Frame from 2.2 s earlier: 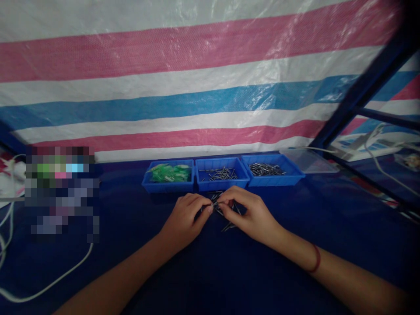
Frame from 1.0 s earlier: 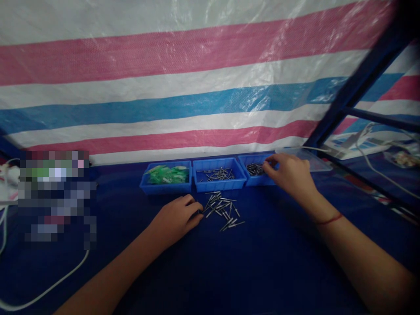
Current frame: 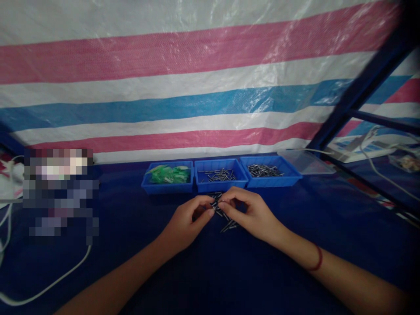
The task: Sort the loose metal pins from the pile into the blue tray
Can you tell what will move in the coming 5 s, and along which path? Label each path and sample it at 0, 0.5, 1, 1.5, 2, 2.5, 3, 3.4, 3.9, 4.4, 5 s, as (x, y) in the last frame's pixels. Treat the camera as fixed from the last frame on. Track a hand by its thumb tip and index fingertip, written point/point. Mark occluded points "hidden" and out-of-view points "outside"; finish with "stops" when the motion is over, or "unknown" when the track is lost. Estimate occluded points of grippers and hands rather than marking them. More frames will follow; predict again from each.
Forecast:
metal pin: (216, 204) (216, 204) (224, 186) hidden hidden hidden hidden hidden hidden hidden hidden
left hand: (213, 212)/(216, 205) (212, 211)/(212, 211) (211, 212)/(211, 202) (206, 214)/(208, 212) (206, 210)/(208, 213) (211, 212)/(215, 216) (213, 212)/(216, 217) (212, 211)/(214, 213) (209, 207)/(210, 208) (208, 216)/(209, 214) (206, 211)/(208, 213)
right hand: (222, 204)/(220, 207) (223, 204)/(220, 206) (235, 190)/(232, 193) (269, 164)/(271, 167) (218, 213)/(217, 210) (218, 208)/(216, 211) (219, 208)/(216, 209) (220, 207)/(216, 208) (219, 209)/(214, 210) (266, 169)/(270, 170) (217, 214)/(212, 213)

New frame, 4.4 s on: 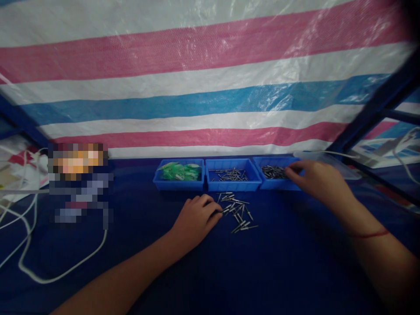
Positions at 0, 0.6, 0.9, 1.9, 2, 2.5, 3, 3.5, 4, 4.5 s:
left hand: (221, 214)/(222, 213) (219, 209)/(221, 212) (221, 208)/(224, 205) (223, 207)/(224, 206) (223, 207)/(224, 207) (226, 211)/(227, 208) (226, 222)/(233, 213) (218, 211)/(225, 209) (217, 207)/(225, 203) (222, 209)/(225, 196)
right hand: (284, 169)/(288, 171) (231, 214)/(226, 211) (231, 211)/(223, 212) (233, 208)/(230, 210) (233, 208)/(231, 209) (236, 206)/(235, 208) (285, 163)/(285, 160) (243, 201)/(237, 201) (227, 215)/(223, 205) (231, 210)/(225, 209)

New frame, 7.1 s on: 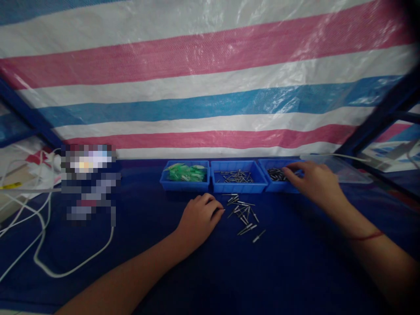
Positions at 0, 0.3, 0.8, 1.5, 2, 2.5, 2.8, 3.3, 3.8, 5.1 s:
metal pin: hidden hidden (235, 207) (234, 210) (234, 208) (234, 209) (234, 207) (233, 207) (241, 197) hidden
left hand: (223, 211)/(224, 211) (227, 207)/(229, 209) (233, 209)/(230, 205) (232, 208)/(232, 207) (232, 208)/(233, 206) (232, 208)/(233, 206) (232, 208)/(233, 206) (230, 208)/(233, 204) (232, 210)/(234, 206) (231, 220)/(233, 220)
right hand: (283, 168)/(287, 168) (254, 194)/(250, 188) (242, 212)/(240, 216) (236, 215)/(232, 221) (236, 214)/(235, 223) (236, 215)/(237, 224) (237, 214)/(234, 220) (237, 211)/(238, 214) (251, 196)/(248, 197) (244, 210)/(241, 212)

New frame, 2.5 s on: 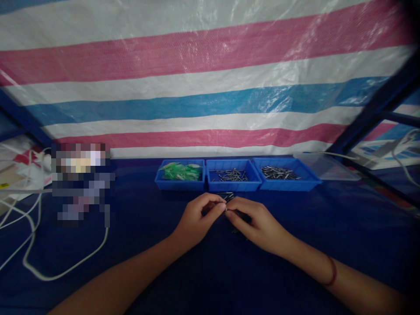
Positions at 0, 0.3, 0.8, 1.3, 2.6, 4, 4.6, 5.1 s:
metal pin: (226, 208) (226, 206) (225, 206) (233, 197) hidden hidden hidden hidden
left hand: (224, 207)/(226, 205) (224, 207)/(226, 205) (222, 207)/(225, 203) (224, 209)/(226, 205) (224, 218)/(226, 219) (222, 203)/(223, 203) stops
right hand: (228, 214)/(229, 222) (229, 213)/(226, 218) (230, 210)/(230, 213) (242, 195)/(240, 196) (236, 209)/(233, 211) (227, 210)/(226, 215) (227, 211)/(229, 222) (229, 211)/(227, 214)

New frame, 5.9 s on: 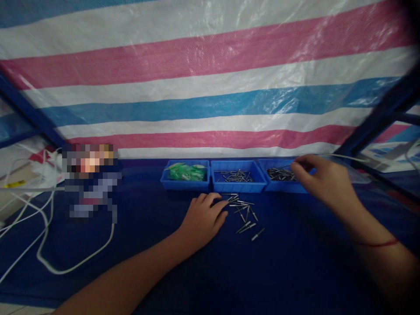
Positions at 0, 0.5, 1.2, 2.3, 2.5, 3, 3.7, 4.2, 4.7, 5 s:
metal pin: (257, 234) (257, 234) (257, 234) (257, 234) (257, 234) (257, 234) (251, 227) hidden hidden hidden
left hand: (227, 213)/(231, 204) (222, 208)/(224, 212) (229, 206)/(229, 204) (233, 209)/(231, 210) (233, 210)/(231, 207) (254, 255)/(257, 235) (228, 216)/(234, 216) (229, 212)/(236, 209) (230, 208)/(231, 200) (230, 204)/(229, 206)
right hand: (294, 166)/(293, 168) (278, 172)/(279, 174) (238, 205)/(235, 208) (240, 207)/(238, 209) (239, 209)/(236, 212) (287, 170)/(291, 174) (255, 231)/(249, 220) (242, 213)/(238, 214) (235, 212)/(231, 216) (234, 210)/(232, 217)

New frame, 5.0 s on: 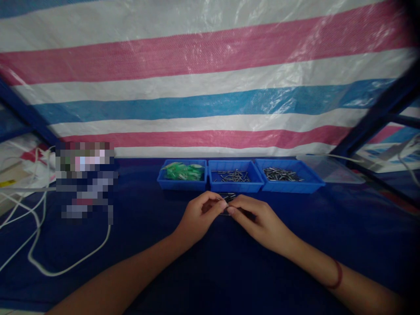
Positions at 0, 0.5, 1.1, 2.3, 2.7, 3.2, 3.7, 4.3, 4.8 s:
left hand: (226, 205)/(225, 206) (226, 205)/(226, 205) (226, 205)/(228, 204) (228, 222)/(229, 214) (223, 214)/(223, 217) (223, 209)/(228, 207) (228, 212)/(232, 212) (230, 214)/(232, 216) (225, 206)/(224, 206)
right hand: (231, 211)/(228, 218) (231, 210)/(228, 218) (231, 210)/(229, 217) (287, 166)/(287, 165) (238, 217)/(238, 210) (231, 217)/(225, 210) (233, 208)/(230, 209) stops

